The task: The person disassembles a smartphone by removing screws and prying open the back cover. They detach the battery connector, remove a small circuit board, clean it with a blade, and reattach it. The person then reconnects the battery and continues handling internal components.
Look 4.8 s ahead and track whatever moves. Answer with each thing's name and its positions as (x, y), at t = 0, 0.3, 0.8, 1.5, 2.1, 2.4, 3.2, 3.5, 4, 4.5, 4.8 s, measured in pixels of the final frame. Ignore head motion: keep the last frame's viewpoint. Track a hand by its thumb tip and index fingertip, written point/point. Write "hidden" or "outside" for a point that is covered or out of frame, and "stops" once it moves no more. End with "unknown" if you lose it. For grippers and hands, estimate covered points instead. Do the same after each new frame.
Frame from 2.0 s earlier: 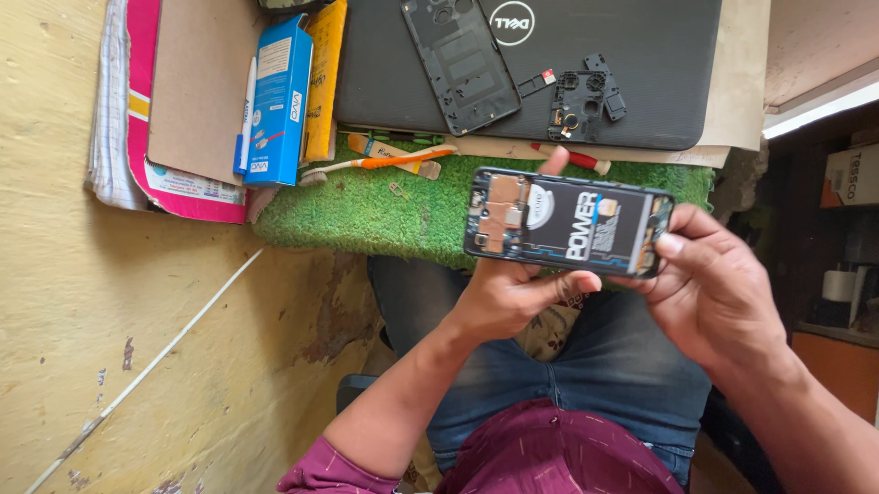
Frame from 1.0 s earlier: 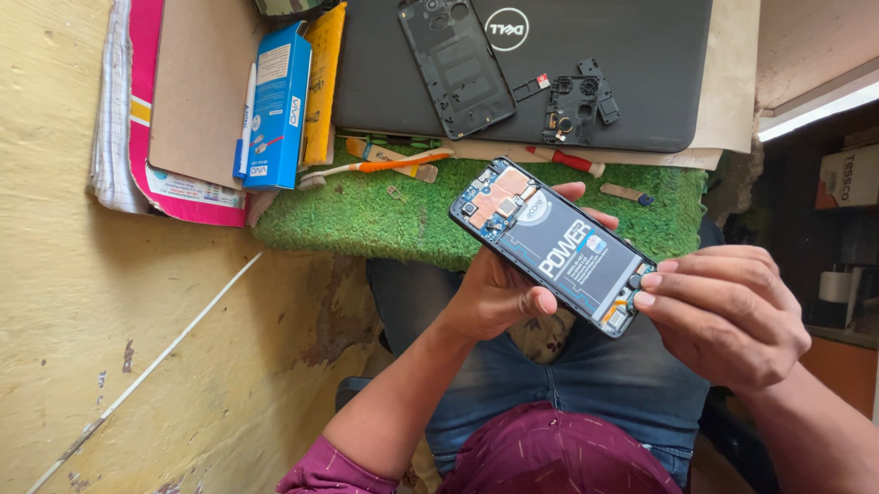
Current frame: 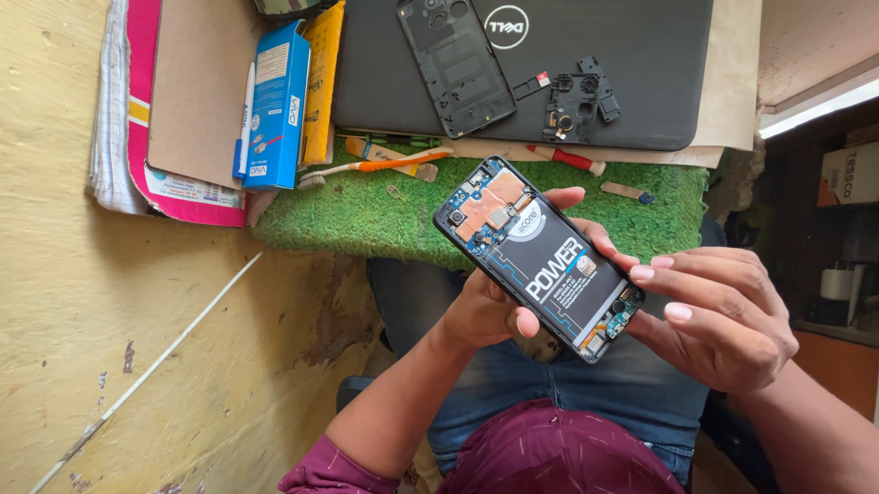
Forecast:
opened smartphone with exposed battery: (540, 258) (541, 256) (537, 256) (562, 266) (554, 259) (545, 251) (487, 201) (491, 200) (495, 204) (501, 207) (503, 206)
narrow black speaker cover: (599, 89) (599, 89) (599, 89) (599, 89) (599, 89) (599, 89) (599, 89) (599, 89) (635, 85) (543, 290) (546, 285)
left hand: (528, 323)/(574, 195) (526, 317)/(575, 192) (524, 318)/(583, 199) (540, 318)/(603, 227) (527, 299)/(598, 202) (518, 293)/(585, 194) (461, 237)/(518, 145) (468, 239)/(522, 146) (471, 244)/(527, 147) (477, 247)/(532, 152) (478, 248)/(534, 152)
right hand: (612, 317)/(684, 303) (617, 305)/(687, 304) (608, 318)/(655, 309) (581, 341)/(659, 247) (589, 333)/(648, 266) (594, 329)/(665, 295) (603, 161)/(635, 107) (609, 134)/(643, 98) (657, 110)/(680, 92) (584, 286)/(569, 250) (595, 277)/(585, 242)

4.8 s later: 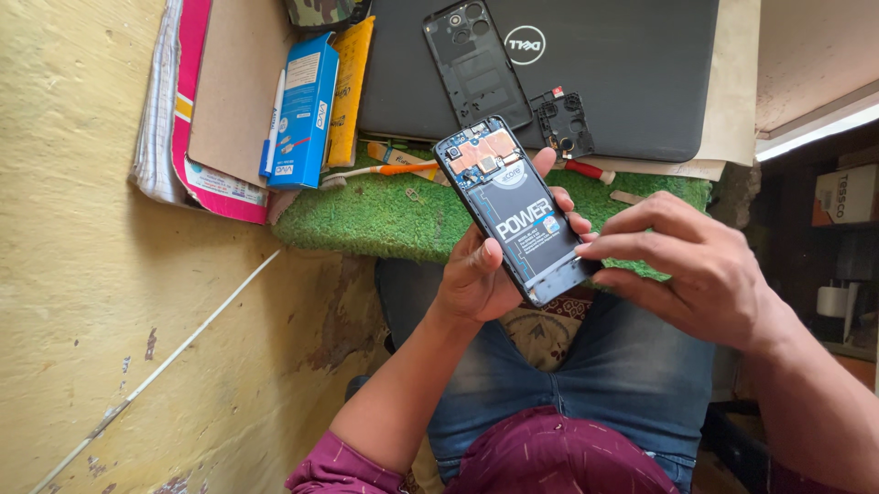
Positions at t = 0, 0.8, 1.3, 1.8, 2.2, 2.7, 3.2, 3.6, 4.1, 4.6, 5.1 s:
opened smartphone with exposed battery: (516, 211) (496, 220) (500, 224) (509, 228) (499, 219) (525, 228) (537, 233) (542, 235) (532, 232) (549, 184) (526, 176)
narrow black speaker cover: (563, 279) (610, 225) (584, 243) (581, 252) (580, 261) (572, 284) (581, 296) (582, 301) (566, 295) (579, 263) (580, 251)
left hand: (493, 248)/(545, 162) (542, 283)/(494, 150) (554, 288)/(491, 155) (557, 297)/(502, 160) (530, 284)/(511, 154) (501, 255)/(550, 182) (515, 258)/(562, 188) (516, 258)/(565, 192) (485, 254)/(562, 196) (557, 250)/(579, 192) (571, 251)/(554, 202)
right hand: (603, 282)/(594, 248) (636, 241)/(645, 224) (598, 284)/(607, 256) (587, 308)/(596, 263) (583, 312)/(586, 260) (592, 282)/(580, 272) (596, 297)/(580, 295) (599, 291)/(579, 293) (598, 279)/(606, 268) (612, 262)/(603, 259) (617, 249)/(602, 212)

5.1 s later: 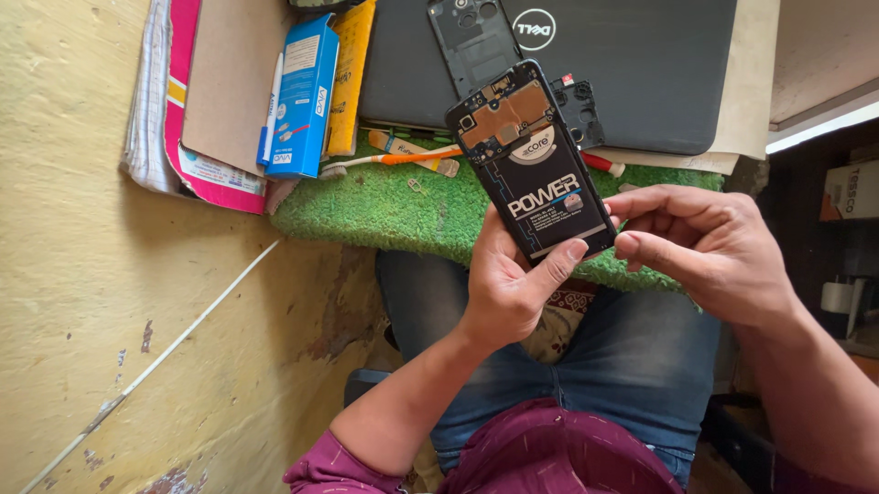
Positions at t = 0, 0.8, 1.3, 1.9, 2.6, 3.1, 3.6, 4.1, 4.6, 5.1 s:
opened smartphone with exposed battery: (532, 167) (533, 176) (545, 168) (597, 182) (600, 231) stops
narrow black speaker cover: (588, 247) (597, 251) (589, 248) (678, 203) (673, 246) (669, 243) (665, 244) (663, 247) (669, 245) hidden
left hand: (576, 246)/(560, 195) (580, 255)/(561, 206) (570, 251)/(561, 176) (551, 224)/(549, 177) (541, 263)/(528, 178) (540, 258)/(527, 174) (543, 243)/(538, 229) (549, 244)/(541, 235) (507, 227)/(512, 190) (508, 224)/(516, 187)
right hand: (623, 243)/(608, 205) (620, 241)/(606, 220) (615, 235)/(608, 220) (689, 175)/(665, 161) (670, 217)/(674, 209) (675, 212)/(700, 196) (660, 198)/(675, 192) (653, 205)/(669, 196) (676, 190)/(685, 184) (622, 182)/(629, 163)

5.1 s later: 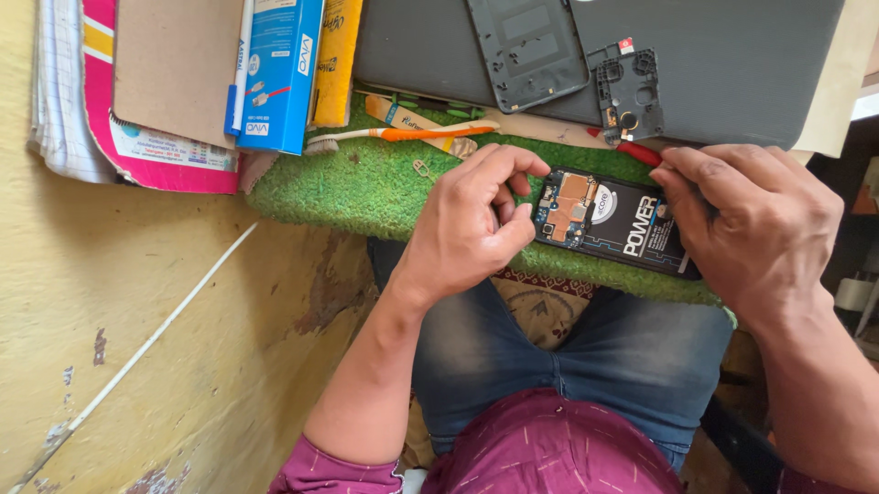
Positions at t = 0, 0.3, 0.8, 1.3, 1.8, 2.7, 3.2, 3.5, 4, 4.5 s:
narrow black speaker cover: hidden hidden hidden hidden hidden hidden hidden hidden (717, 238) (703, 255)
black motherboard cover with camera cutouts: (629, 96) (629, 96) (629, 96) (629, 96) (629, 96) (629, 96) (570, 137) (576, 139) (681, 82) (685, 73)
left hand: (526, 214)/(538, 172) (556, 228)/(552, 180) (574, 254)/(563, 168) (576, 253)/(565, 167) (576, 253)/(566, 167) (581, 247)/(564, 168) (584, 233)/(565, 165) (584, 230)/(554, 159) (584, 240)/(553, 174) (592, 252)/(590, 196)
right hand: (662, 171)/(674, 151) (664, 167)/(676, 154) (612, 212)/(603, 195) (620, 207)/(615, 188) (611, 211)/(610, 191) (629, 156)/(644, 132) (591, 158)/(618, 131) (594, 158)/(609, 115) (671, 98)/(715, 49) (680, 145)/(715, 129)

